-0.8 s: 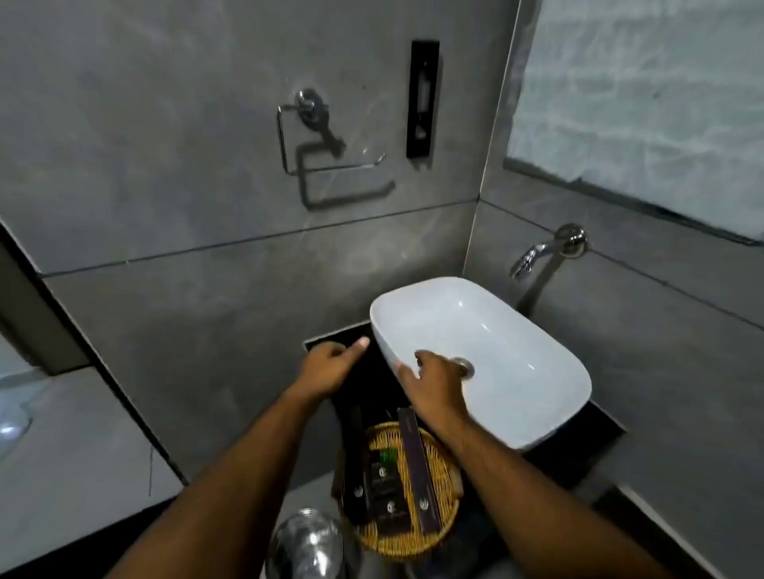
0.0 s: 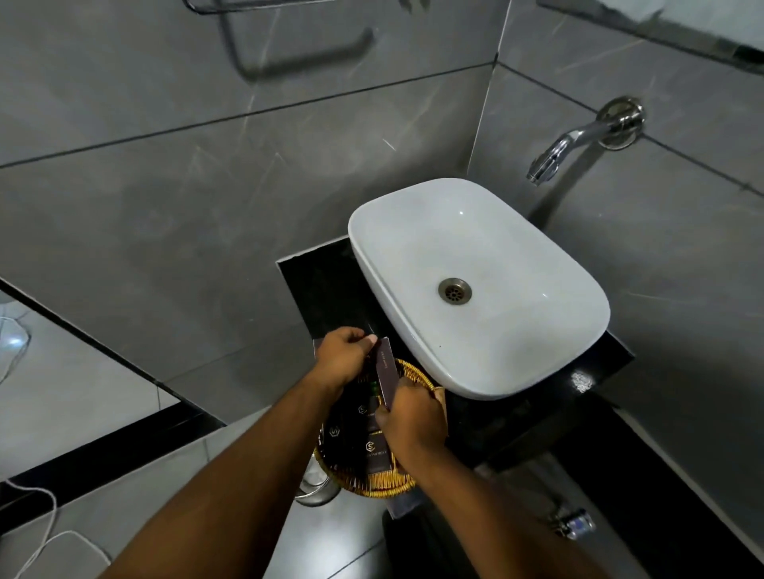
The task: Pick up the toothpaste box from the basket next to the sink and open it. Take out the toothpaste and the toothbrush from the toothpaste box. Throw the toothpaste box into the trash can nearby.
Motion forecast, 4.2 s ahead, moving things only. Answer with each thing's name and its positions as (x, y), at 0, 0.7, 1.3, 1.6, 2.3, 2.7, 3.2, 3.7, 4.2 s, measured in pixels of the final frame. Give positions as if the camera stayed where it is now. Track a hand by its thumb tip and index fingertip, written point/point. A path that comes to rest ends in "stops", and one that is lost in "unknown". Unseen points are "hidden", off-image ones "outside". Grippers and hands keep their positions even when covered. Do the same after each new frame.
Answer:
long dark brown toothpaste box: (389, 382) (356, 358) (346, 358) (327, 358) (323, 352) (296, 310) (312, 285) (201, 326) (250, 465)
white toothbrush: hidden hidden hidden hidden hidden hidden (389, 357) (359, 357) (355, 378)
small red and blue toothpaste tube: hidden hidden hidden hidden hidden hidden (402, 371) (388, 356) (372, 374)
left hand: (374, 338)/(372, 339) (334, 266)/(316, 299) (328, 301)/(338, 318) (338, 336)/(337, 349) (307, 370)/(306, 370) (268, 258)/(265, 269) (318, 237)/(310, 241) (176, 283)/(181, 291) (268, 439)/(271, 445)
right hand: (378, 403)/(394, 391) (345, 373)/(370, 348) (336, 370)/(367, 337) (336, 352)/(357, 313) (400, 293)/(397, 296) (386, 338)/(363, 335) (395, 338)/(370, 350) (390, 361)/(387, 356) (381, 376)/(373, 372)

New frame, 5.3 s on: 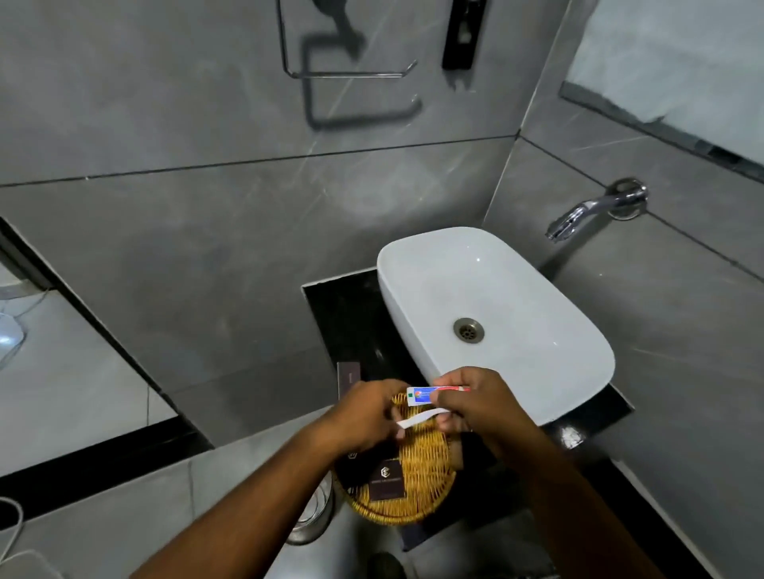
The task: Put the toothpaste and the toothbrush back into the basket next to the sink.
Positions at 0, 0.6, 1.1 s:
white toothbrush: (418, 418) (410, 431) (413, 434)
small red and blue toothpaste tube: (434, 394) (442, 436) (427, 470)
left hand: (400, 434)/(415, 394) (409, 444)/(407, 446) (405, 426)/(409, 430)
right hand: (434, 396)/(435, 392) (447, 432)/(447, 423) (428, 452)/(425, 443)

